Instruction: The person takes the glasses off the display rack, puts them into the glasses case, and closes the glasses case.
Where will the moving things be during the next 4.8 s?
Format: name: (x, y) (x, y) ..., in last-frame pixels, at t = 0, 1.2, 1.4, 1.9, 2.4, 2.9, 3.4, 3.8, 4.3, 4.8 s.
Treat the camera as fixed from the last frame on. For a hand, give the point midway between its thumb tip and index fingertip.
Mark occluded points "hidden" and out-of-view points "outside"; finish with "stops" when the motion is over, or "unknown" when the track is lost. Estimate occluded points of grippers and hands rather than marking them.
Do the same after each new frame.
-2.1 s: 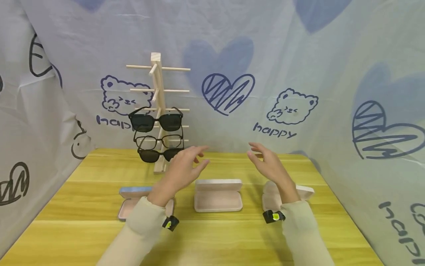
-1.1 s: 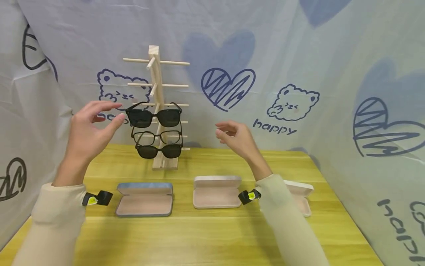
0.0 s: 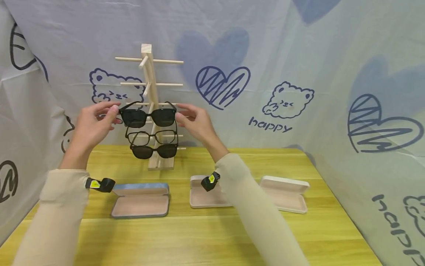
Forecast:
black sunglasses: (149, 117) (148, 116) (148, 117) (151, 124) (163, 135) (177, 148) (189, 159) (196, 163) (202, 167) (203, 170)
left hand: (123, 106) (121, 109) (119, 110) (123, 118) (133, 127) (150, 139) (164, 150) (171, 155) (177, 159) (179, 162)
right hand: (177, 112) (177, 108) (178, 109) (182, 113) (192, 122) (203, 134) (212, 145) (217, 150) (222, 154) (223, 158)

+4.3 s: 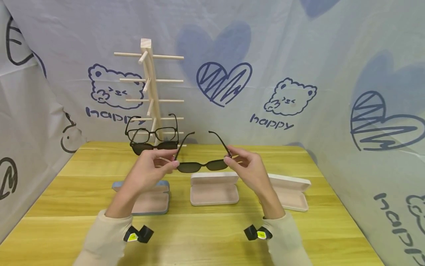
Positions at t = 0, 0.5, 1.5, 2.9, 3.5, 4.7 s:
black sunglasses: (203, 165) (204, 168) (204, 171) (201, 174) (200, 175) (195, 179)
left hand: (178, 157) (180, 160) (179, 162) (180, 162) (178, 164) (175, 173)
right hand: (223, 152) (224, 156) (221, 161) (218, 166) (217, 168) (211, 171)

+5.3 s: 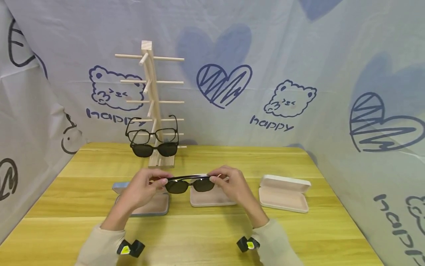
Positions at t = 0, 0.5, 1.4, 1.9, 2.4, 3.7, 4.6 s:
black sunglasses: (190, 184) (183, 191) (157, 198) (149, 199) (144, 201) stops
left hand: (171, 176) (165, 181) (139, 188) (130, 190) (124, 192) (124, 193) (120, 178)
right hand: (208, 175) (203, 182) (182, 190) (173, 191) (168, 192) (168, 194) (167, 183)

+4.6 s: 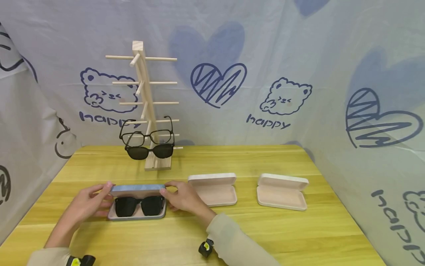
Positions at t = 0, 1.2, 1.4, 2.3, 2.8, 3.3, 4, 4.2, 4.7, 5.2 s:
left hand: (116, 181) (118, 188) (118, 190) (118, 203) (118, 201) (119, 199) (120, 199) (122, 192) (116, 145) (122, 128)
right hand: (163, 185) (159, 188) (159, 191) (162, 202) (162, 199) (163, 197) (164, 197) (163, 196) (174, 153) (171, 134)

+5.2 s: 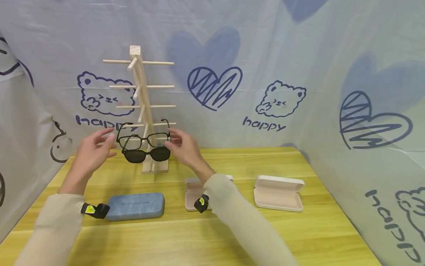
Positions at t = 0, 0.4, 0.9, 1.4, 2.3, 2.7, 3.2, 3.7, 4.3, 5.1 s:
black-framed clear eyeglasses: (145, 140) (144, 140) (145, 138) (146, 139) (162, 155) (176, 161) (189, 171) (195, 179) stops
left hand: (119, 131) (123, 133) (123, 132) (120, 133) (137, 147) (151, 153) (162, 158) (167, 166) stops
right hand: (168, 136) (166, 136) (167, 134) (170, 130) (187, 144) (200, 150) (211, 158) (216, 164) (217, 167) (214, 172)

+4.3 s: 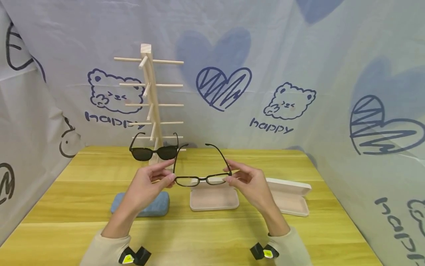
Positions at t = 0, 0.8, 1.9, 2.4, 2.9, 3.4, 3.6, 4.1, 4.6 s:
black-framed clear eyeglasses: (203, 180) (201, 180) (201, 181) (201, 183) (201, 182) (204, 183) (205, 185) (209, 188) (212, 191)
left hand: (176, 166) (175, 166) (175, 170) (178, 172) (181, 173) (184, 177) (185, 179) (189, 180) (192, 183)
right hand: (224, 168) (221, 173) (221, 175) (221, 177) (221, 176) (223, 176) (224, 178) (227, 180) (230, 183)

